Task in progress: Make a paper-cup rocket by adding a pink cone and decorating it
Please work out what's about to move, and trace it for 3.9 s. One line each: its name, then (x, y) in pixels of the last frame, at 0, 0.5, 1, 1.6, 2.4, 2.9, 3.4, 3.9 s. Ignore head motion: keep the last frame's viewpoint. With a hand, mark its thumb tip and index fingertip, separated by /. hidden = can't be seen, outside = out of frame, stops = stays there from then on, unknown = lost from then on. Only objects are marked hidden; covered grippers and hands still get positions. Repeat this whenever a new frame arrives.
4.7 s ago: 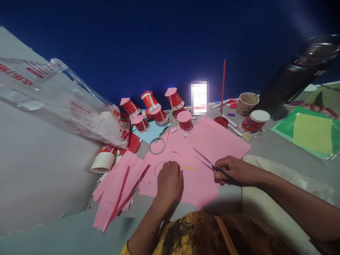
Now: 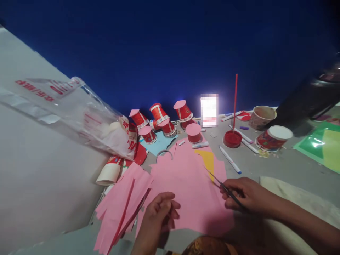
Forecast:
black-handled scissors: (223, 186) (223, 186) (227, 178) (233, 169) (220, 178) (218, 180) (219, 184) (219, 180)
pink paper circle: (170, 185) (170, 185) (170, 185) (170, 185) (171, 182) (187, 157) (216, 136) (204, 128)
large pink paper sheet with cut edge: (186, 190) (188, 195) (210, 211) (143, 161) (147, 156) stops
left hand: (171, 196)/(169, 192) (162, 178)/(160, 183) (184, 217)/(186, 224) (119, 161)/(118, 164) (170, 188)/(165, 177) (190, 153)/(187, 160) (220, 134)/(213, 140) (210, 127)/(201, 132)

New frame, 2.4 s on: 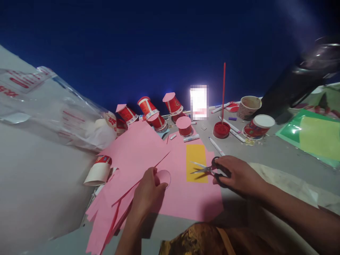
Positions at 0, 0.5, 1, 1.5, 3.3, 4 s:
black-handled scissors: (209, 169) (208, 171) (209, 175) (209, 171) (218, 161) (217, 163)
pink paper circle: (163, 178) (176, 152) (203, 127) (190, 120) (194, 151) (196, 153)
left hand: (162, 183)/(157, 173) (178, 147)/(176, 154) (205, 127)/(199, 133) (195, 120)/(187, 126) (206, 150)/(207, 156) (206, 153)/(208, 158)
right hand: (214, 177)/(213, 169) (219, 178)/(212, 170) (221, 184)/(217, 180) (217, 179)/(215, 179) (216, 179)/(219, 179) (219, 181)/(219, 178)

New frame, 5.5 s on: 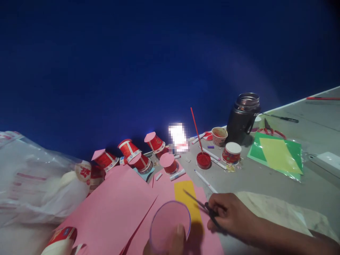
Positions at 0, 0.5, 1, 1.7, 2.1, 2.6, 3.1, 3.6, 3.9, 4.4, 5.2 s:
black-handled scissors: (205, 208) (207, 233) (213, 229) stops
pink paper circle: (170, 226) (183, 212) (192, 201) (204, 200) (204, 203) (205, 203) (206, 204) (207, 207) (207, 207) (211, 209) (212, 213)
right hand: (209, 225)/(212, 219) (219, 241)/(214, 231) (211, 212)/(203, 196) (209, 205)/(210, 197) (207, 202)/(212, 204) (207, 203)/(213, 205) (209, 204)/(216, 207) (209, 206)/(218, 208) (210, 206)/(219, 208) (218, 216)/(212, 206) (224, 219)/(205, 202)

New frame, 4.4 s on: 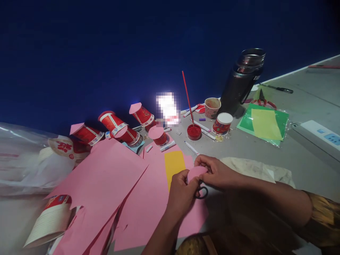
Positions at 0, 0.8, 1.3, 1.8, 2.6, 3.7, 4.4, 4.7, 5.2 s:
black-handled scissors: (199, 191) (199, 191) (199, 191) (199, 191) (187, 193) (191, 176) (191, 178) stops
pink paper circle: (196, 174) (197, 176) (197, 175) (192, 167) (157, 160) (165, 159) (169, 162) stops
right hand: (202, 178)/(198, 171) (207, 180)/(192, 169) (203, 178)/(190, 165) (203, 166)/(198, 169) (203, 192)/(198, 191) (200, 193)/(196, 189) (196, 192)/(204, 190) stops

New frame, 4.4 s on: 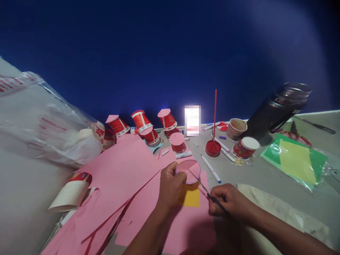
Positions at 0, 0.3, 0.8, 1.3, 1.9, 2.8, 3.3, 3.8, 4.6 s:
black-handled scissors: (208, 194) (208, 194) (208, 195) (209, 194) (207, 192) (206, 200) hidden hidden (215, 211)
pink paper circle: (189, 171) (188, 171) (187, 172) (187, 173) (181, 170) (182, 171) (199, 179) (213, 186) (201, 172)
left hand: (185, 176)/(180, 178) (189, 172)/(186, 174) (190, 169)/(187, 174) (188, 171)/(190, 176) (183, 169)/(180, 174) (189, 170)/(183, 171) unknown
right hand: (208, 211)/(216, 211) (207, 212)/(217, 210) (206, 212)/(217, 211) (204, 211)/(221, 209) (204, 207)/(218, 205) (216, 208)/(214, 203) unknown

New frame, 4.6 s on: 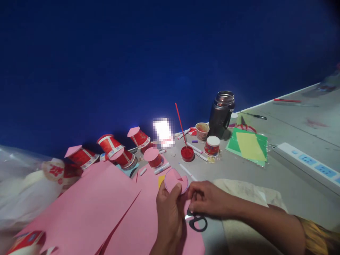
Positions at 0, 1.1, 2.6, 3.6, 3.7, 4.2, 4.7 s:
pink paper circle: (176, 181) (186, 196) (186, 195) (172, 195) (173, 195) (170, 199) (171, 193)
left hand: (184, 182)/(176, 177) (185, 187)/(184, 189) (189, 193)/(190, 194) (171, 185)/(171, 189) (170, 186)/(170, 189) (169, 189)/(169, 193) (170, 187)/(170, 189)
right hand: (191, 210)/(190, 203) (188, 192)/(195, 192) (193, 189)/(195, 193) (193, 168)/(193, 180) (191, 164)/(192, 177) (192, 148)/(189, 162) (182, 171)/(182, 182)

